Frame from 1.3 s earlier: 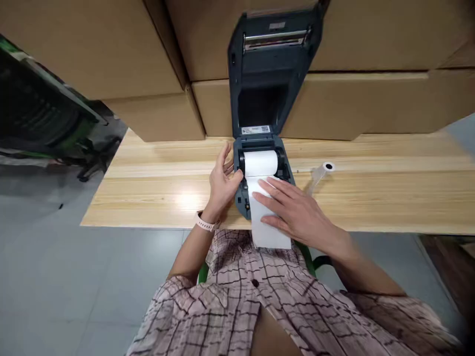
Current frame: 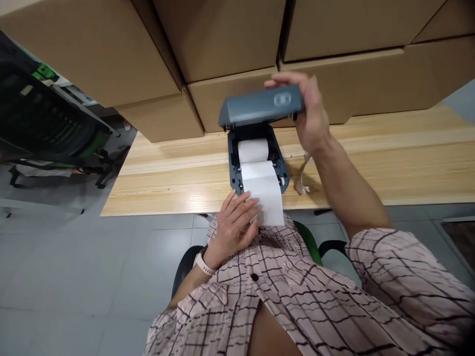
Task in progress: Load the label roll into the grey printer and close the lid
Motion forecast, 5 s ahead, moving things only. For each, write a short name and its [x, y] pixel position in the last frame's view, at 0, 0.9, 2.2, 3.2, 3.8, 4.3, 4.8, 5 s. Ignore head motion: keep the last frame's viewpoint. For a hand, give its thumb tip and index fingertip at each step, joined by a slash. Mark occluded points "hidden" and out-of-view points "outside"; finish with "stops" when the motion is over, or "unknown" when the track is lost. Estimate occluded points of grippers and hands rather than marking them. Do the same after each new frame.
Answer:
grey label printer lid: [261, 106] [256, 152] [255, 153] [259, 130] [249, 69] [248, 62] stops
large white label roll: [253, 150] [253, 150] [253, 150] [253, 150] [253, 150] [252, 149] [270, 131] [305, 115]
left hand: [254, 220]/[263, 212] [249, 172]/[233, 151] [218, 193]/[227, 191] [224, 172]/[222, 141] [231, 144]/[229, 138] [239, 161]/[230, 140] [234, 164]/[230, 140] [234, 164]/[229, 139]
right hand: [313, 77]/[269, 79] [278, 170]/[289, 141] [253, 182]/[254, 171] [301, 168]/[299, 119] [250, 60]/[257, 21] [247, 151]/[246, 142] [273, 150]/[246, 114] [299, 132]/[289, 92]

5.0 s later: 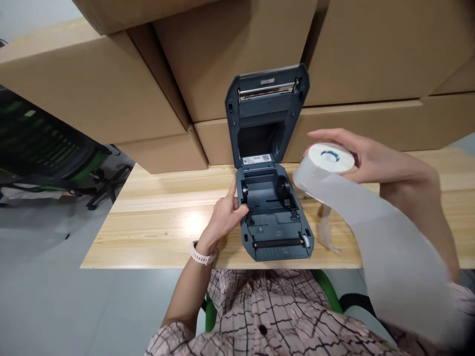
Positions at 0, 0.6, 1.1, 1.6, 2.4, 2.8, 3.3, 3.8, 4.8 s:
large white label roll: [327, 165] [303, 173] stops
small white paper roll: [337, 198] [337, 198] [389, 203] [265, 203] [269, 205] [267, 206] [267, 206] [267, 205] [272, 213]
left hand: [243, 207]/[236, 176] [243, 207]/[238, 177] [243, 207]/[242, 177] [244, 207]/[240, 177] [246, 205]/[238, 176] [249, 204]/[237, 177] [252, 202]/[239, 176] [256, 202]/[241, 176] unknown
right hand: [322, 184]/[305, 138] [335, 175]/[318, 162] [403, 206]/[327, 202] [256, 210]/[249, 199] [286, 239]/[263, 226] [278, 263]/[256, 252] [277, 264]/[256, 255] [277, 265]/[256, 255] [358, 115]/[333, 85]

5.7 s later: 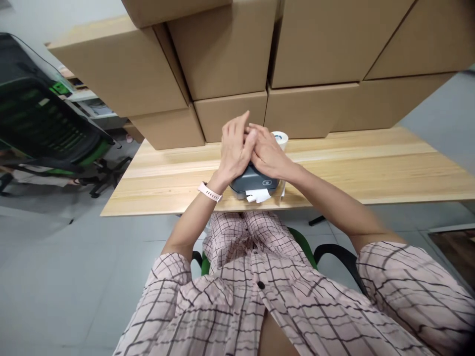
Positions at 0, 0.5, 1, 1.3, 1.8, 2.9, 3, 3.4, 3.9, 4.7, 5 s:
grey label printer lid: [252, 163] [253, 162] [250, 157] [250, 157] [253, 141] [245, 89] stops
large white label roll: [279, 140] [279, 140] [279, 140] [279, 140] [279, 140] [279, 140] [279, 140] [279, 140] [279, 140] [275, 139] [280, 127]
small white paper roll: hidden hidden hidden hidden hidden [248, 153] [248, 154] [256, 145] [306, 147] stops
left hand: [254, 131]/[251, 113] [254, 139]/[251, 122] [259, 204]/[265, 195] [253, 202]/[260, 203] [227, 186]/[221, 161] [242, 160]/[230, 137] [242, 160]/[230, 138] [237, 161]/[228, 133] stops
right hand: [241, 147]/[234, 135] [244, 150]/[234, 141] [268, 158]/[258, 159] [260, 165]/[250, 168] [290, 164]/[286, 140] [246, 153]/[245, 161] [244, 157]/[243, 164] [258, 156]/[245, 148] [309, 157]/[304, 148] [279, 152]/[270, 143] [286, 133]/[268, 137]

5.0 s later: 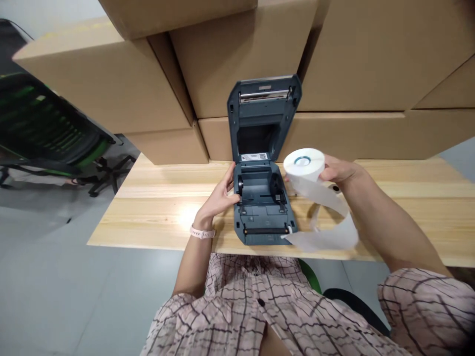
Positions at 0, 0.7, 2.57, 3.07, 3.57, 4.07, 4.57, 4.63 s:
grey label printer lid: [262, 117] [262, 117] [262, 117] [276, 166] [266, 197] stops
large white label roll: [304, 167] [257, 190] stops
left hand: [246, 197]/[236, 160] [246, 197]/[238, 160] [218, 130]/[216, 119] [241, 156]/[257, 152] [285, 197]/[270, 207] [280, 213]/[282, 205] [232, 215]/[229, 195] [232, 220]/[229, 198]
right hand: [311, 177]/[284, 167] [250, 202]/[247, 186] [264, 255]/[256, 243] [285, 261]/[278, 254] [310, 235]/[281, 208] [274, 207]/[254, 197] [281, 219]/[269, 210] [277, 222]/[266, 214]

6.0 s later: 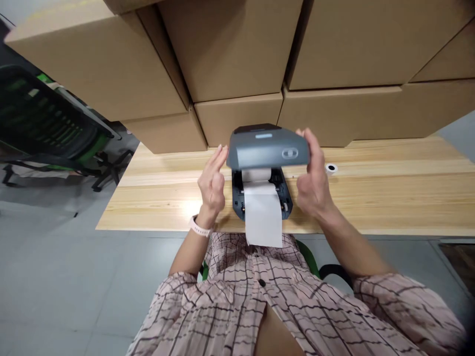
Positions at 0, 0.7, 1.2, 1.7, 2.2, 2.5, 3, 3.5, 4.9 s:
grey label printer lid: [266, 145] [256, 98] stops
large white label roll: [257, 175] [257, 175] [255, 171] [303, 140] [289, 146] stops
small white paper roll: [331, 169] [331, 169] [331, 169] [331, 169] [331, 169] [331, 169] [325, 171] [376, 214] [254, 181]
left hand: [219, 174]/[230, 151] [245, 180]/[236, 144] [238, 180]/[231, 152] [238, 180]/[231, 152] [238, 181]/[231, 155] [237, 182]/[232, 154] [235, 182]/[236, 154] [236, 182]/[232, 154] [242, 177]/[232, 153]
right hand: [296, 178]/[300, 133] [272, 85]/[295, 38] [250, 183]/[237, 156] [297, 163]/[282, 111] [285, 157]/[281, 129] [330, 150]/[325, 130] [321, 182]/[313, 169] [364, 214]/[302, 193] [264, 216]/[245, 207]

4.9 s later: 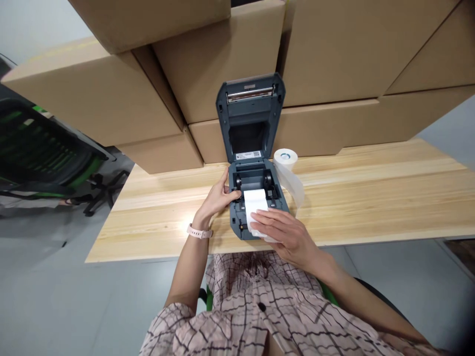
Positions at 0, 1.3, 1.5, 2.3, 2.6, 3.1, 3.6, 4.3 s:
grey label printer lid: [249, 116] [249, 116] [251, 112] [259, 194] [258, 194] [258, 193] [258, 193] [262, 147]
left hand: [241, 192]/[228, 168] [212, 108]/[213, 102] [216, 62]/[232, 72] [247, 231]/[259, 215] [246, 230]/[259, 216] [269, 248]/[279, 266] [267, 242]/[267, 265] [224, 159]/[229, 155]
right hand: [268, 232]/[248, 224] [273, 276]/[264, 245] [281, 270]/[270, 246] [297, 231]/[275, 199] [283, 223]/[261, 195] [283, 221]/[261, 197] [261, 220]/[257, 209] [299, 170]/[292, 113]

